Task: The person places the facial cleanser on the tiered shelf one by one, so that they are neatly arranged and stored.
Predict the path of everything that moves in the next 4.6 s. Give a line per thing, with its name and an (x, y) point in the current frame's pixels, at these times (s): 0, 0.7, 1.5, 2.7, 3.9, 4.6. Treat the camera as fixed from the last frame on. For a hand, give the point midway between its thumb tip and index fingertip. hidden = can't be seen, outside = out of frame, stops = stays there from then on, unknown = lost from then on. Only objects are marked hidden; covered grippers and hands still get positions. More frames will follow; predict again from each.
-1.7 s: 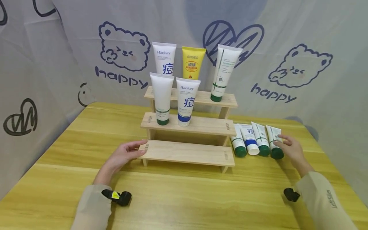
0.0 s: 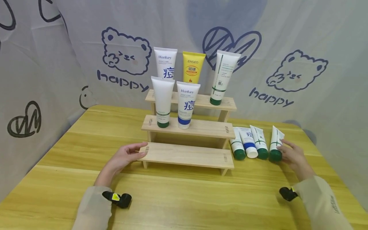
white cleanser tube with green cap: (277, 144) (274, 134) (268, 128) (249, 113) (227, 106) (219, 107)
right hand: (271, 142) (272, 135) (264, 127) (247, 115) (222, 109) (214, 112)

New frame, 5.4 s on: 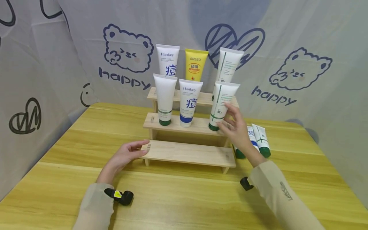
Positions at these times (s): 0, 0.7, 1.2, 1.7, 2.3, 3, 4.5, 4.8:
white cleanser tube with green cap: (262, 140) (262, 140) (262, 140) (262, 140) (262, 140) (261, 141) (273, 132) (273, 132)
right hand: (219, 114) (239, 122) (251, 127) (258, 133) (259, 138) (256, 138) (266, 130) (265, 129)

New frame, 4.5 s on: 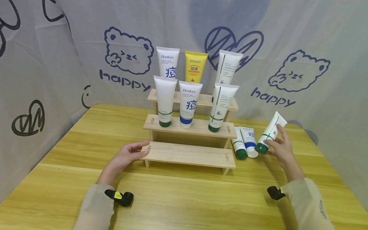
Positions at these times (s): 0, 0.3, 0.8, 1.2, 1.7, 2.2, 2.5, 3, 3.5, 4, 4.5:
white cleanser tube with green cap: (271, 133) (271, 132) (267, 131) (262, 129) (256, 125) (248, 123) (242, 122) (221, 125) (200, 126) (189, 127) (181, 128)
right hand: (266, 131) (264, 130) (262, 129) (257, 129) (248, 128) (242, 126) (236, 125) (216, 127) (196, 129) (184, 130) (176, 131)

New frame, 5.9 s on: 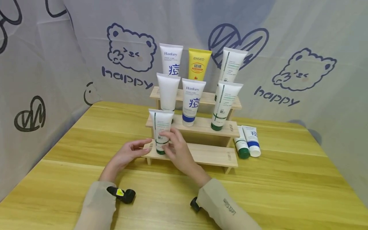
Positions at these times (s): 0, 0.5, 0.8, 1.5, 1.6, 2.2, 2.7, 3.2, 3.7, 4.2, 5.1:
right hand: (161, 139) (166, 140) (175, 141) (205, 141) (208, 142) (234, 140) (247, 137) (255, 135) (257, 136) (251, 135) (249, 137)

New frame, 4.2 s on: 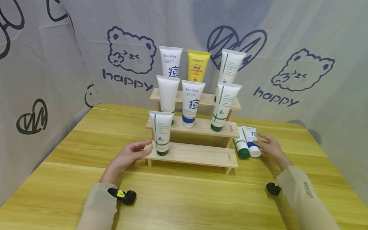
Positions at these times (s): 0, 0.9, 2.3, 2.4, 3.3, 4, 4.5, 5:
white and blue Hankey cleanser tube: (251, 141) (252, 141) (262, 137) (264, 137) (267, 137) (263, 136) (255, 134) (243, 132)
right hand: (251, 135) (249, 137) (257, 132) (258, 132) (260, 132) (258, 132) (251, 130) (240, 128)

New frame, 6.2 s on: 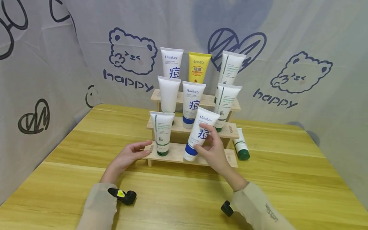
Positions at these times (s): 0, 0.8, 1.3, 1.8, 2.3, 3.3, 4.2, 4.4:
white and blue Hankey cleanser tube: (200, 134) (188, 135) stops
right hand: (195, 134) (184, 137) (191, 138) (207, 132) (220, 129) (240, 131) (236, 142) (235, 142)

